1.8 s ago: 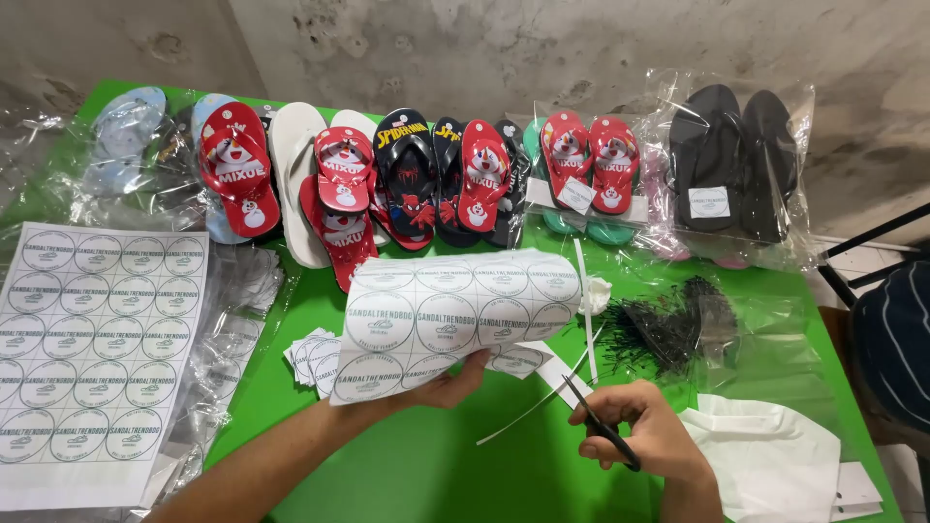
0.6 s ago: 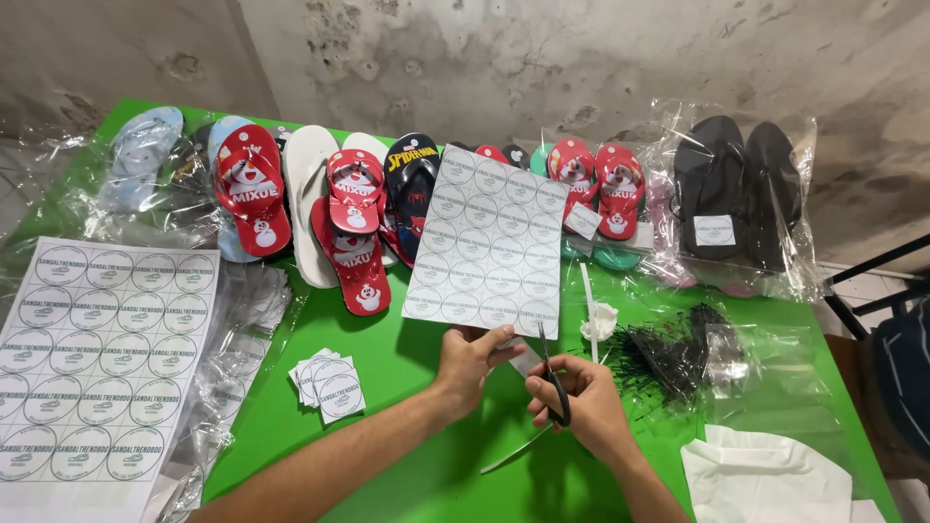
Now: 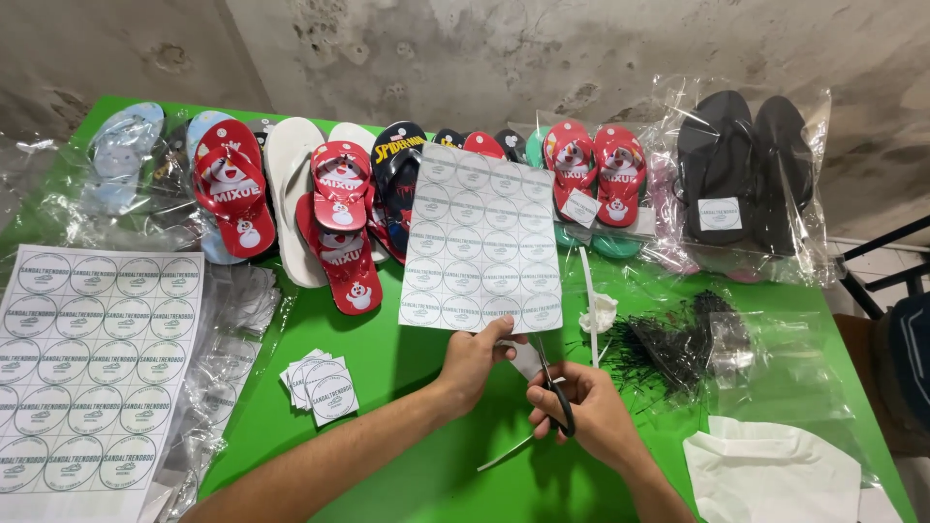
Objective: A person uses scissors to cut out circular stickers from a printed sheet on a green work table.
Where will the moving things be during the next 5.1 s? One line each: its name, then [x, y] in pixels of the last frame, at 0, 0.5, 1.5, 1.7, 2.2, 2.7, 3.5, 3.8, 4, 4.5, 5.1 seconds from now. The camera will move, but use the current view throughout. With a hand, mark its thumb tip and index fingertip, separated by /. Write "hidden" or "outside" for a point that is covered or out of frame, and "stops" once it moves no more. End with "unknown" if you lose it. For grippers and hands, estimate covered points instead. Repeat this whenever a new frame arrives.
printed sticker sheet: [482, 240] [474, 248] [472, 255] [471, 255] [471, 256] [471, 257] [471, 258] stops
left hand: [511, 319]/[518, 333] [523, 321]/[532, 345] [527, 326]/[539, 357] [528, 327]/[540, 355] [528, 327]/[540, 355] [528, 326]/[539, 354] [525, 323]/[533, 354] [524, 322]/[530, 354] [525, 323]/[529, 355] [526, 327]/[534, 359] [528, 328]/[532, 363]

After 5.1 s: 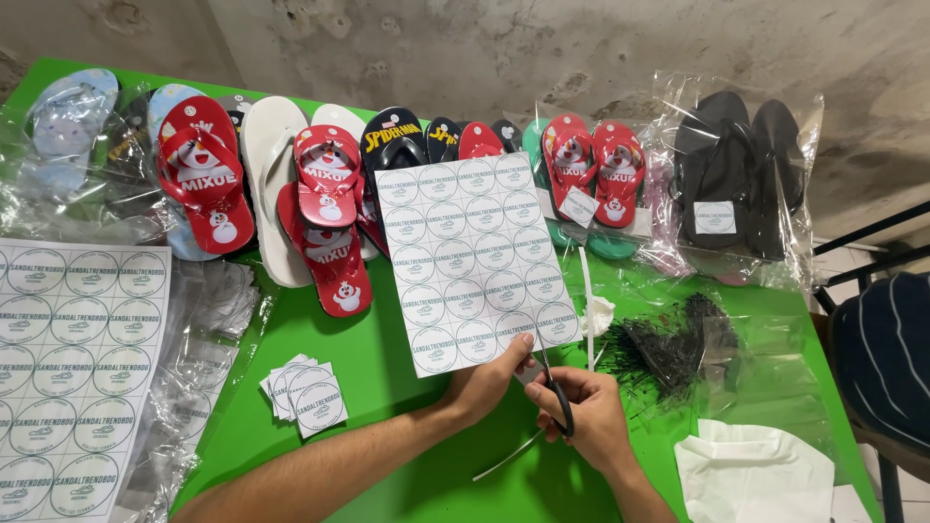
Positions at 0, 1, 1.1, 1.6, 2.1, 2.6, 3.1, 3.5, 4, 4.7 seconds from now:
left hand: [527, 335]/[530, 370] [532, 337]/[532, 375] [531, 337]/[532, 377] [533, 339]/[533, 377] [533, 341]/[531, 378] [535, 344]/[535, 380] [536, 344]/[527, 372] [536, 344]/[546, 359] [538, 347]/[542, 350] [540, 350]/[539, 372]
right hand: [529, 387]/[529, 389] [529, 385]/[528, 388] [529, 384]/[528, 387] [529, 384]/[529, 386] [530, 384]/[529, 388] [530, 384]/[529, 388] [530, 385]/[530, 385] [530, 386]/[546, 382] stops

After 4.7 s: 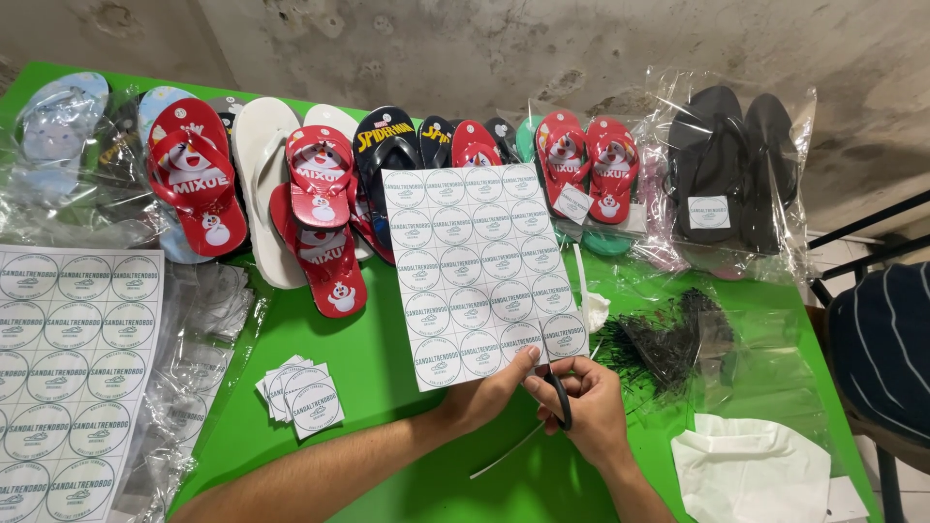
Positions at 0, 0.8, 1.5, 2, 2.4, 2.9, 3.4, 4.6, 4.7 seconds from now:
printed sticker sheet: [481, 273] [481, 275] [485, 273] [478, 270] [476, 270] [490, 271] [494, 266] [510, 276] [513, 276]
black-handled scissors: [552, 376] [552, 376] [552, 376] [552, 380] [609, 359] [598, 349] [597, 353] [594, 359] [590, 360]
left hand: [536, 347]/[535, 369] [538, 348]/[540, 372] [539, 350]/[542, 383] [531, 344]/[532, 341] [530, 347]/[530, 362] [527, 358]/[514, 380] [531, 354]/[525, 371] [508, 331]/[529, 328] [506, 330]/[522, 324]
right hand: [529, 382]/[541, 379] [529, 380]/[541, 378] [529, 381]/[543, 377] [529, 386]/[541, 380] [577, 356]/[593, 344] [564, 351]/[587, 333] [564, 359]/[584, 340] [562, 366]/[581, 345] [557, 367]/[576, 347]

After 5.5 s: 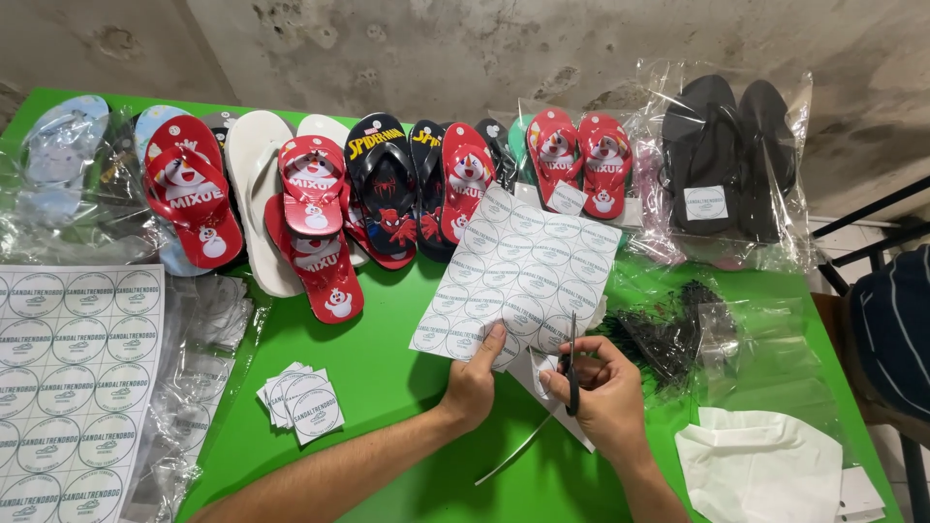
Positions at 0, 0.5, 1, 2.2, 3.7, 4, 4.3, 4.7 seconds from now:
printed sticker sheet: [520, 278] [500, 263] [532, 263] [527, 289] [501, 278] [493, 271] [491, 272] [504, 263]
black-handled scissors: [571, 366] [595, 360] [634, 345] [598, 364] [583, 378] [602, 361] [606, 350] [596, 312]
single cut-out sticker: hidden hidden hidden [589, 412] [583, 432] [552, 426] stops
left hand: [500, 328]/[513, 304] [528, 364]/[534, 331] [406, 281]/[503, 256] [457, 322]/[477, 306] [478, 281]/[482, 270] [471, 274]/[480, 262] stops
right hand: [541, 376]/[561, 353] [566, 364]/[591, 344] [605, 348]/[634, 329] [580, 377]/[591, 350] [561, 397]/[572, 372] [571, 370]/[594, 344] [573, 355]/[589, 341] [558, 320]/[588, 295]

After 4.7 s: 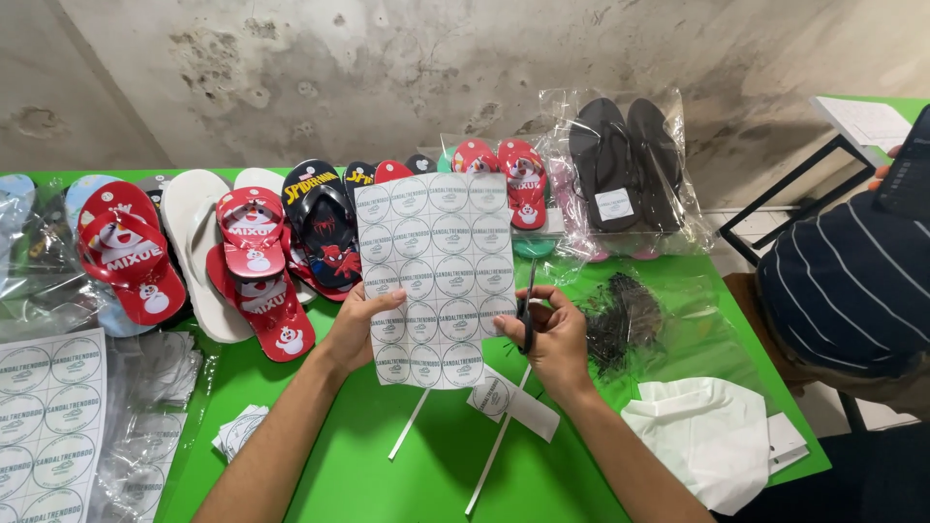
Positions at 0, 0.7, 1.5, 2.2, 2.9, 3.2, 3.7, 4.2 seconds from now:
black-handled scissors: [526, 308] [558, 304] [489, 382] [488, 379] [489, 373] stops
left hand: [409, 290]/[415, 274] [438, 310]/[432, 291] [424, 317]/[437, 299] [419, 300]/[423, 289] [435, 316]/[437, 297] [435, 313]/[434, 294] [437, 314]/[438, 296] [442, 319]/[436, 297]
right hand: [493, 320]/[518, 295] [525, 306]/[554, 280] [474, 390]/[479, 388] [473, 384]/[477, 386] [470, 380]/[471, 380] stops

